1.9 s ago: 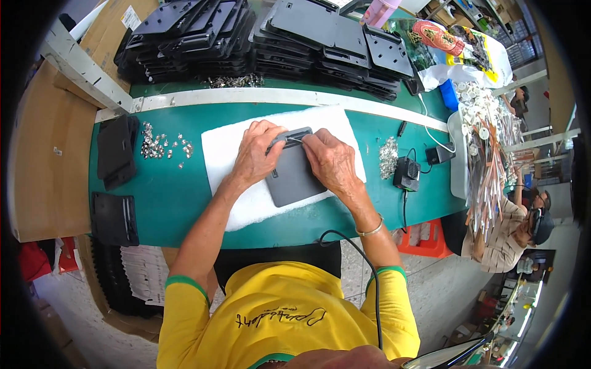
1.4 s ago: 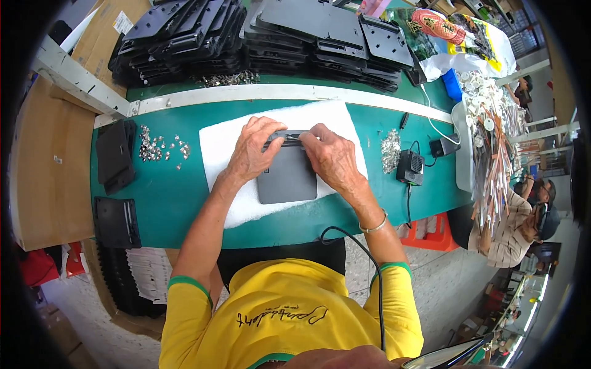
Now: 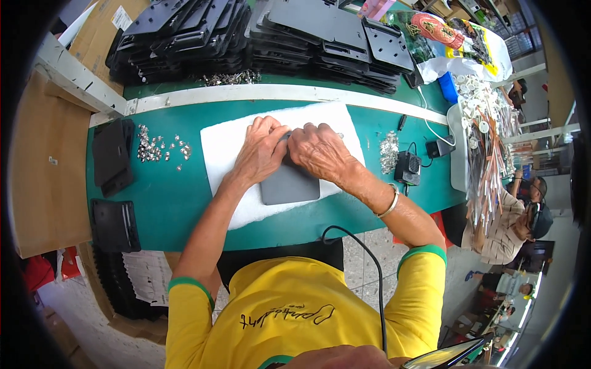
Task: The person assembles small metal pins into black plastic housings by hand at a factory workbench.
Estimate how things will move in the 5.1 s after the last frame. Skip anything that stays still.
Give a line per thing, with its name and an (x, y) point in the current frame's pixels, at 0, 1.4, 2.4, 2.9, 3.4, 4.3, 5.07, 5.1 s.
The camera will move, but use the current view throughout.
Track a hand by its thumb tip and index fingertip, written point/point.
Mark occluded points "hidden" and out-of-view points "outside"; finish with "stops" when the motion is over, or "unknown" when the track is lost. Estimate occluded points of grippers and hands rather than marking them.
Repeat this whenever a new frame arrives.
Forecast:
black plastic housing plate: (290, 172) (288, 151) (306, 160) stops
left hand: (282, 145)/(288, 130) (263, 126)/(262, 118) (283, 146)/(278, 135) (281, 147)/(280, 134) (283, 148)/(280, 136) (274, 149)/(279, 134) stops
right hand: (304, 147)/(308, 148) (319, 159)/(321, 148) (311, 161)/(301, 145) (307, 159)/(296, 142) (304, 154)/(297, 141) (309, 159)/(300, 147) (299, 159)/(290, 143) (299, 159)/(290, 143)

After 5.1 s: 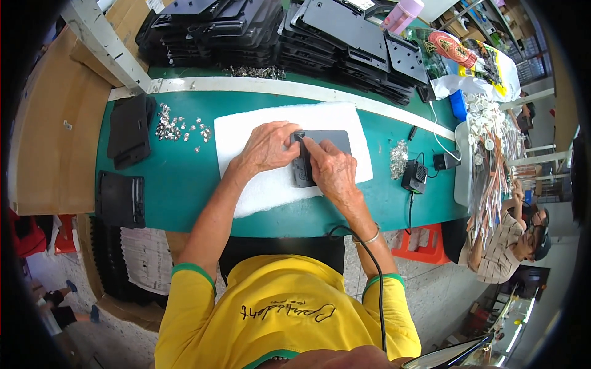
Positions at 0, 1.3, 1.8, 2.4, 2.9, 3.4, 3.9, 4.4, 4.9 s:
black plastic housing plate: (318, 157) (318, 156) (318, 157) (321, 159) (320, 162) (314, 155) (307, 163) stops
thin metal screwdriver-like tool: hidden hidden hidden (355, 147) (356, 147) (353, 155) (351, 156) (329, 147) (218, 131)
left hand: (293, 144)/(298, 129) (294, 141)/(298, 129) (297, 142)/(299, 132) (293, 140)/(295, 133) (299, 125)/(302, 111) (294, 133)/(300, 115) (288, 129)/(295, 116) (275, 124)/(277, 116) (303, 132)/(295, 121)
right hand: (314, 156)/(307, 139) (323, 158)/(317, 145) (319, 152)/(317, 150) (351, 147)/(350, 139) (352, 150)/(346, 150) (348, 165)/(342, 163) (350, 169)/(346, 162) (337, 162)/(333, 154) (226, 141)/(224, 131)

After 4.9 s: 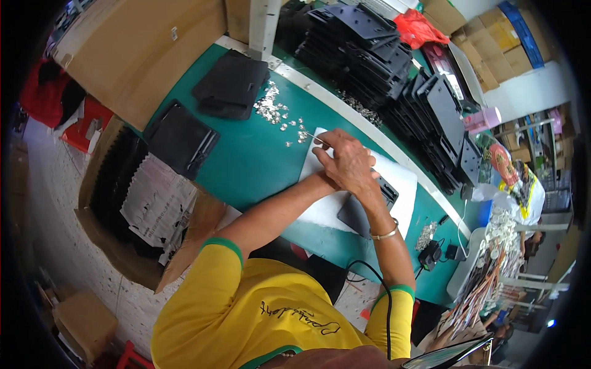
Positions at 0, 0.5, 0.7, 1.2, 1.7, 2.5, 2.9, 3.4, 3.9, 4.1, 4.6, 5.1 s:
thin metal screwdriver-like tool: (316, 138) (311, 139) (313, 141) (324, 142) (335, 142) (390, 181) (391, 186) (382, 188) stops
small silver metal pin: (302, 139) (302, 139) (302, 139) (305, 140) (325, 137) (390, 175) hidden hidden hidden hidden hidden hidden
left hand: (373, 178)/(370, 166) (378, 179)/(369, 166) (376, 179)/(368, 166) (377, 178)/(371, 164) (374, 177)/(374, 165) (384, 173)/(389, 169) (376, 166)/(379, 163) (356, 165)/(357, 164) (350, 162)/(348, 160) (351, 162)/(350, 160) (352, 163)/(350, 158) (357, 163)/(350, 157)
right hand: (319, 151)/(320, 141) (322, 154)/(322, 150) (327, 153)/(324, 148) (317, 151)/(319, 149) (349, 156)/(346, 149) (394, 192)/(394, 187) (393, 197)/(394, 191) (384, 198)/(386, 194) (381, 197)/(382, 193) stops

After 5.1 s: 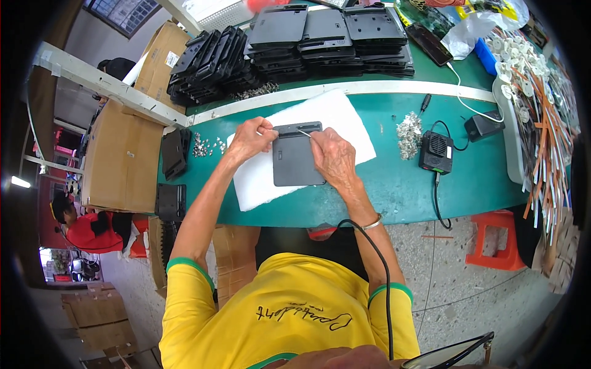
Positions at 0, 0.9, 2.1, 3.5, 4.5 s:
thin metal screwdriver-like tool: (306, 134) (289, 138) hidden (292, 136) (291, 137)
left hand: (275, 133)/(271, 132) (280, 138)/(279, 132) (282, 136)/(282, 130) stops
right hand: (315, 140)/(315, 139) (303, 142)/(305, 142) (300, 141)/(304, 141) (310, 140)/(313, 140) (310, 141)/(312, 142)

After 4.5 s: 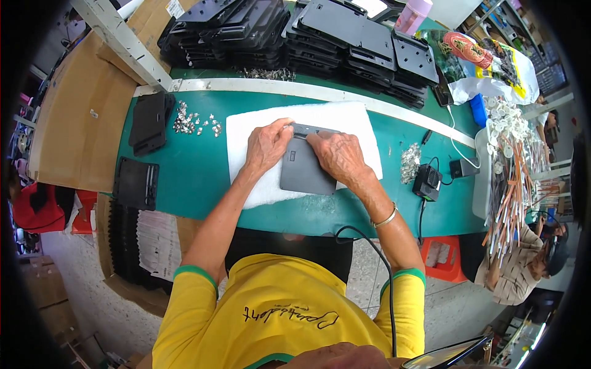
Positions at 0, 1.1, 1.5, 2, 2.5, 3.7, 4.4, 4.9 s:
black plastic housing plate: (308, 161) (310, 162) (309, 162) (309, 162) (309, 162) (312, 165) (309, 155) (298, 137)
thin metal screwdriver-like tool: (300, 136) (302, 136) (301, 136) (302, 136) (302, 136) hidden (350, 163) (306, 172)
right hand: (321, 145)/(321, 146) (320, 145)/(320, 146) (320, 146)/(320, 147) (321, 144)/(321, 146) (320, 143)/(321, 146) (309, 140)/(312, 143) (343, 160)/(342, 160) (312, 172)/(316, 156)

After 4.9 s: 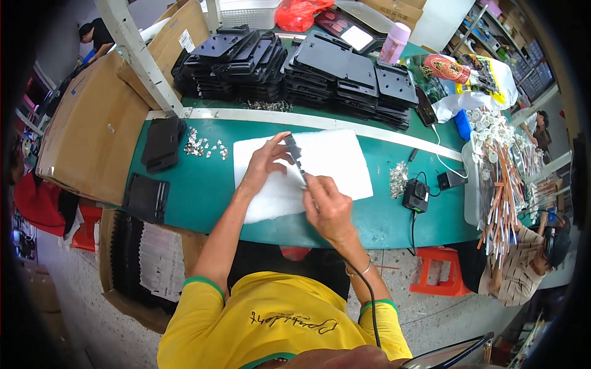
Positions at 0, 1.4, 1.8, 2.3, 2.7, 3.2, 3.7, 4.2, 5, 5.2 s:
black plastic housing plate: (296, 159) (307, 183) (310, 186) stops
thin metal screwdriver-like tool: (304, 187) (358, 159) (351, 153) (331, 152) (336, 156) (341, 148) (334, 143) (320, 141) (286, 144) (284, 145)
left hand: (269, 139)/(288, 133) (301, 162)/(300, 144) (304, 169)/(304, 151) (303, 169)/(304, 153) (305, 168)/(303, 153) (298, 166)/(299, 150) (298, 167)/(299, 152) (298, 167)/(299, 151) (295, 166)/(291, 150) (295, 166)/(290, 152)
right hand: (309, 188)/(312, 173) (353, 163)/(347, 155) (360, 137)/(342, 156) (326, 141)/(323, 160) (331, 146)/(329, 165) (364, 131)/(341, 148) (359, 127)/(335, 141) (326, 121)/(320, 146) (283, 122)/(283, 146) (280, 125)/(283, 149)

